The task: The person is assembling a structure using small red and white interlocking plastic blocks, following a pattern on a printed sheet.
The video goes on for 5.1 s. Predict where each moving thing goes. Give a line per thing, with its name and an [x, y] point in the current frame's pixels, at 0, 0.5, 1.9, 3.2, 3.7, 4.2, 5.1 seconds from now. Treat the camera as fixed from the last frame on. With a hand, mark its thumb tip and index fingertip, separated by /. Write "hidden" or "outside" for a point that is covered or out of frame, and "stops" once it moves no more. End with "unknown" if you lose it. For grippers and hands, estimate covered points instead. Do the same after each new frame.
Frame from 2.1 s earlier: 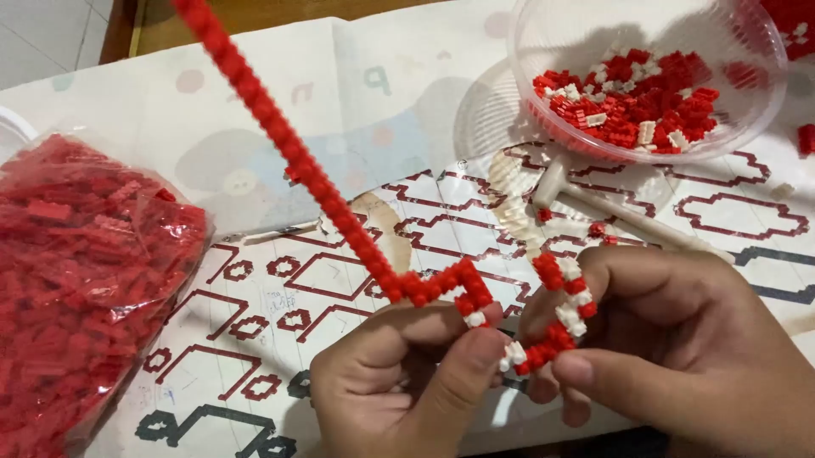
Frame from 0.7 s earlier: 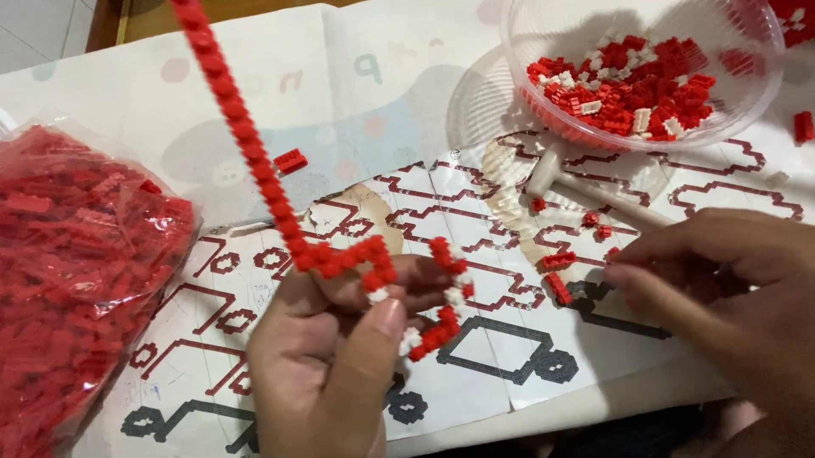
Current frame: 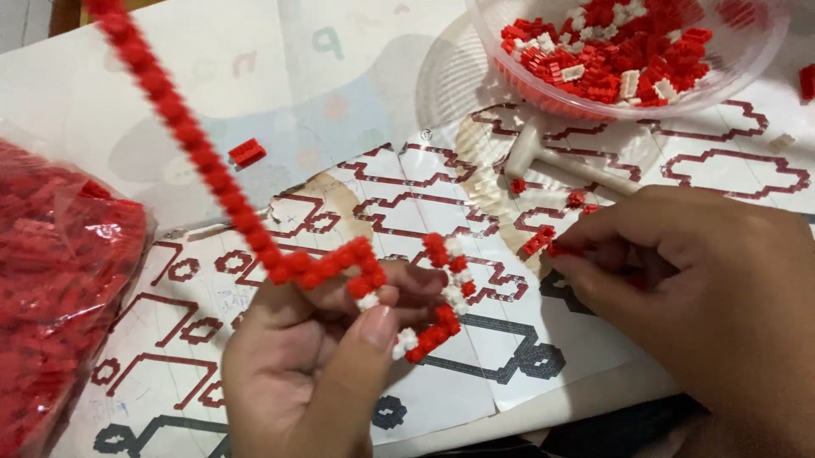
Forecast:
red and white block structure with long stem: [290, 267] [368, 256] [436, 199] [458, 183] [460, 178] [454, 177] [450, 177]
small red block: [558, 249] [547, 235] [468, 307] [464, 294] [467, 288] [463, 288] [454, 291]
left hand: [384, 319]/[360, 305] [424, 312]/[416, 307] [405, 287]/[406, 283] [421, 304]/[407, 256] [422, 302]/[404, 253] [416, 297]/[405, 256] [414, 296]/[405, 261]
right hand: [566, 262]/[563, 251] [551, 234]/[528, 205] [486, 306]/[481, 272] [474, 297]/[475, 268] [480, 288]/[483, 259] [476, 291]/[481, 264] [465, 300]/[470, 268]

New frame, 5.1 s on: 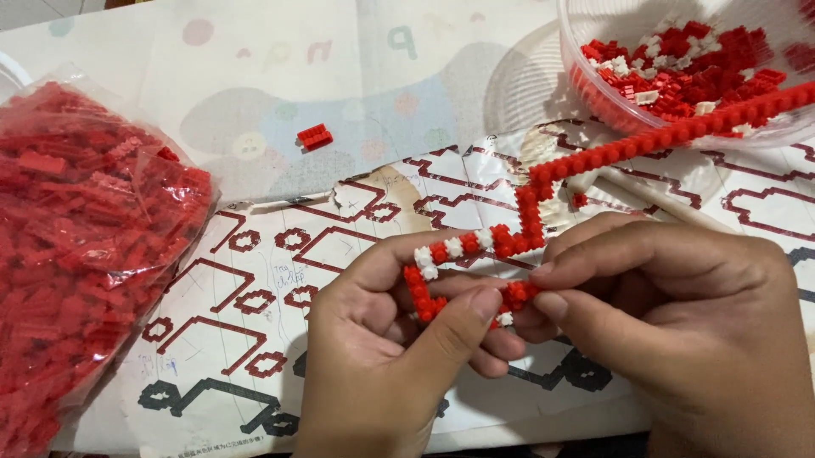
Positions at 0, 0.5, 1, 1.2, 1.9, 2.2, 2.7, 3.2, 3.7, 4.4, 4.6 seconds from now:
red and white block structure with long stem: [537, 182] [553, 192] [543, 192] [557, 200] [580, 204] [574, 204] [584, 196] [532, 191] [431, 237] [540, 245] [537, 239]
small red block: [523, 293] [529, 302] [538, 294] [534, 292] [545, 307] [540, 307] [562, 305] [580, 289] [554, 232] [581, 162] [571, 154]
left hand: [496, 291]/[478, 257] [509, 307]/[489, 254] [504, 304]/[473, 245] [509, 308]/[482, 252] [517, 312]/[503, 251] [519, 317]/[502, 254] [522, 330]/[502, 249] [572, 351]/[507, 265] [504, 306]/[508, 263] [325, 132]/[364, 68] [332, 128]/[366, 65]
right hand: [533, 303]/[543, 272] [552, 315]/[549, 287] [556, 331]/[549, 253] [542, 294]/[543, 269] [545, 310]/[552, 300] [534, 312]/[544, 306] [559, 309]/[557, 280] [568, 310]/[565, 295] [563, 355]/[559, 317] [691, 196]/[658, 145] [692, 189]/[665, 140]

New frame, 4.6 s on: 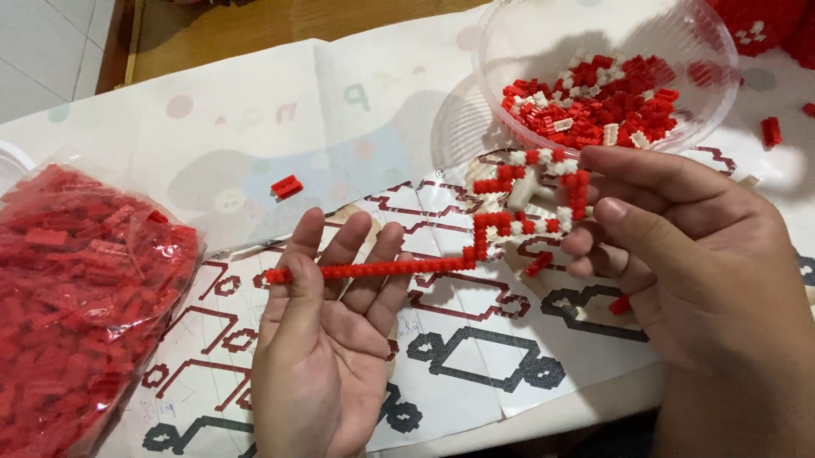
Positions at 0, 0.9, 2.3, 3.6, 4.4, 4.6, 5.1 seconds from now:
red and white block structure with long stem: [467, 258] [462, 256] [442, 320] [379, 273] [346, 326] [329, 329] [332, 352]
small red block: [484, 186] [473, 176] [461, 233] [378, 204] [398, 250] [381, 251] [394, 296]
small red block: [537, 263] [537, 263] hidden [539, 269] [572, 251] [563, 256] [594, 226]
left hand: [276, 192]/[303, 139] [275, 270]/[291, 220] [391, 298]/[424, 254] [332, 266]/[357, 220] [299, 280]/[331, 269] [279, 283]/[317, 262] [256, 279]/[333, 344]
right hand: [600, 201]/[577, 162] [623, 196]/[605, 169] [556, 261]/[553, 189] [538, 273]/[539, 264] [574, 274]/[578, 224] [556, 267]/[552, 252] [588, 229]/[608, 208]

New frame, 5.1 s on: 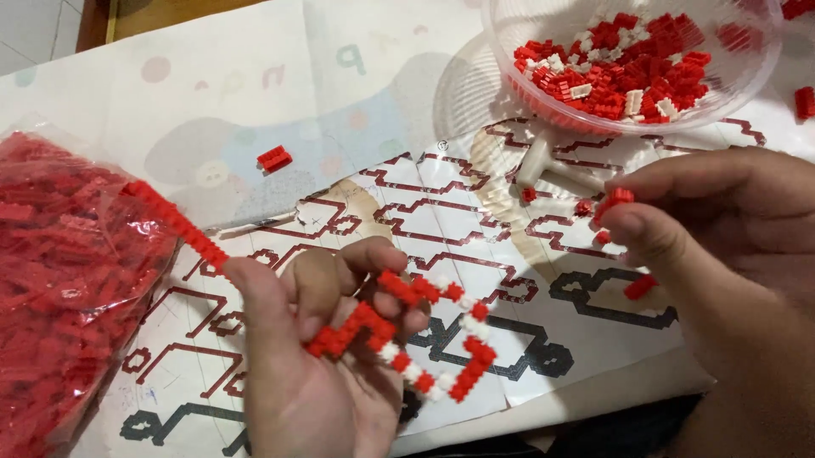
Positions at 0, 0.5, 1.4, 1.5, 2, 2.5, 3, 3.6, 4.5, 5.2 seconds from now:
red and white block structure with long stem: [321, 343] [370, 353] [362, 340] [365, 341] [374, 340] [377, 344] [372, 349] [367, 357] [367, 357] [357, 364]
small red block: [390, 281] [453, 300] [446, 285] [449, 285] [456, 293] [459, 297] [457, 301] [458, 307] hidden hidden
small red block: [613, 205] [508, 272] [496, 261] [495, 258] [499, 279] [503, 281] [497, 283] [505, 288] [489, 291] [485, 295]
left hand: [233, 262]/[322, 334] [456, 327]/[364, 359] [446, 298]/[369, 338] [452, 305]/[372, 337] [458, 309]/[379, 321] [461, 313]/[382, 324] [457, 316]/[377, 336] [458, 323]/[374, 343] [458, 324]/[366, 351] [447, 333]/[363, 349]
right hand: [606, 208]/[629, 185] [524, 263]/[522, 261] [510, 257]/[506, 253] [513, 247]/[506, 249] [514, 269]/[509, 275] [512, 271]/[510, 275] [502, 277]/[506, 276] [507, 280]/[506, 287] [487, 290]/[504, 289] [492, 297]/[496, 296]

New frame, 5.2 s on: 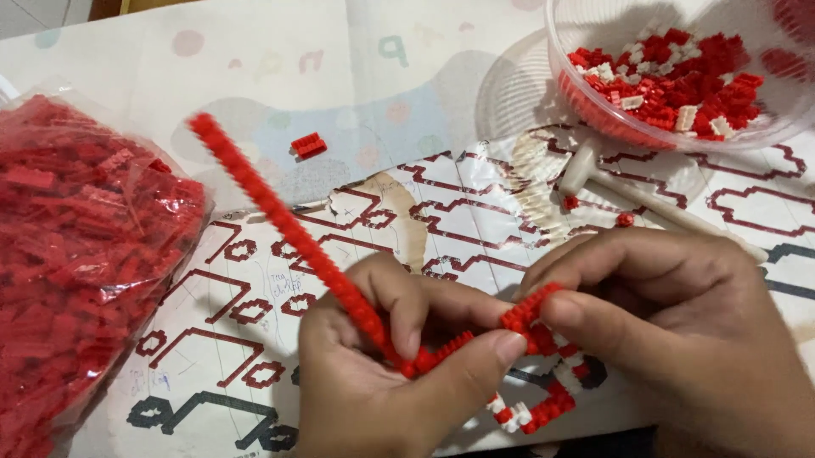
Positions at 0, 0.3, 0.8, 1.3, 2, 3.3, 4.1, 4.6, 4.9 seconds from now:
red and white block structure with long stem: [411, 368] [357, 348] [377, 343] [419, 332] [407, 336] [415, 329] stops
small red block: [535, 304] [472, 270] [491, 296] [531, 300] [524, 303] [533, 300] stops
small red block: hidden hidden [681, 304] [682, 292] [684, 276] stops
clear plastic bowl of red and white blocks: [684, 51] [684, 51] [684, 51] [684, 51] [684, 51] [750, 49] [748, 54] [739, 51] [700, 59]
left hand: [508, 341]/[417, 352] [447, 313]/[371, 313] [464, 328]/[394, 315] [505, 322]/[453, 305] [495, 321]/[443, 303] [503, 301]/[450, 286] [507, 315]/[456, 300] stops
right hand: [544, 307]/[545, 306] [783, 235]/[696, 236] [672, 313]/[674, 277] [654, 287]/[654, 270] [757, 276]/[755, 245] [689, 195]/[686, 164] [667, 195]/[659, 174] [720, 160]/[723, 119] [787, 133]/[766, 120]

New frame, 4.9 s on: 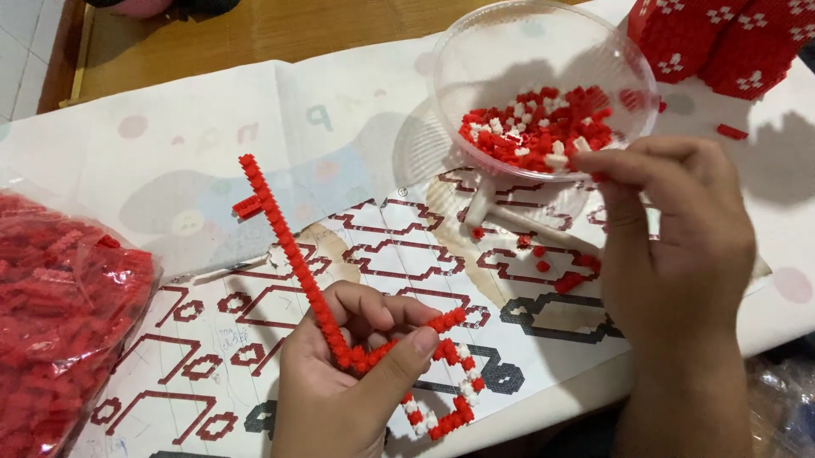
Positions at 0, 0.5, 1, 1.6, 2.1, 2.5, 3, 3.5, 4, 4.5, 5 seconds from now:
red and white block structure with long stem: [349, 360] [343, 357] [340, 356] [344, 358] [354, 358] [354, 361] [341, 352] [339, 347] [351, 354] [352, 338] [345, 336]
small red block: [599, 176] [534, 264] [543, 263] [543, 265] [539, 277] [535, 279] [537, 272] [538, 266] [534, 268] [600, 290] [605, 288]
left hand: [430, 337]/[385, 330] [423, 328]/[378, 327] [417, 327]/[375, 328] [431, 343]/[381, 335] [434, 340]/[392, 332] [432, 340]/[394, 335] [387, 321]/[385, 317] [409, 326]/[390, 307] [428, 335]/[395, 313] [430, 258]/[421, 250] [402, 261]/[404, 261]
right hand: [603, 164]/[588, 156] [537, 264]/[520, 248] [554, 265]/[536, 249] [548, 276]/[537, 248] [543, 290]/[535, 253] [541, 290]/[535, 261] [550, 277]/[532, 248] [550, 272]/[531, 246] [539, 270]/[527, 243] [605, 304]/[593, 289] [584, 301]/[578, 281]

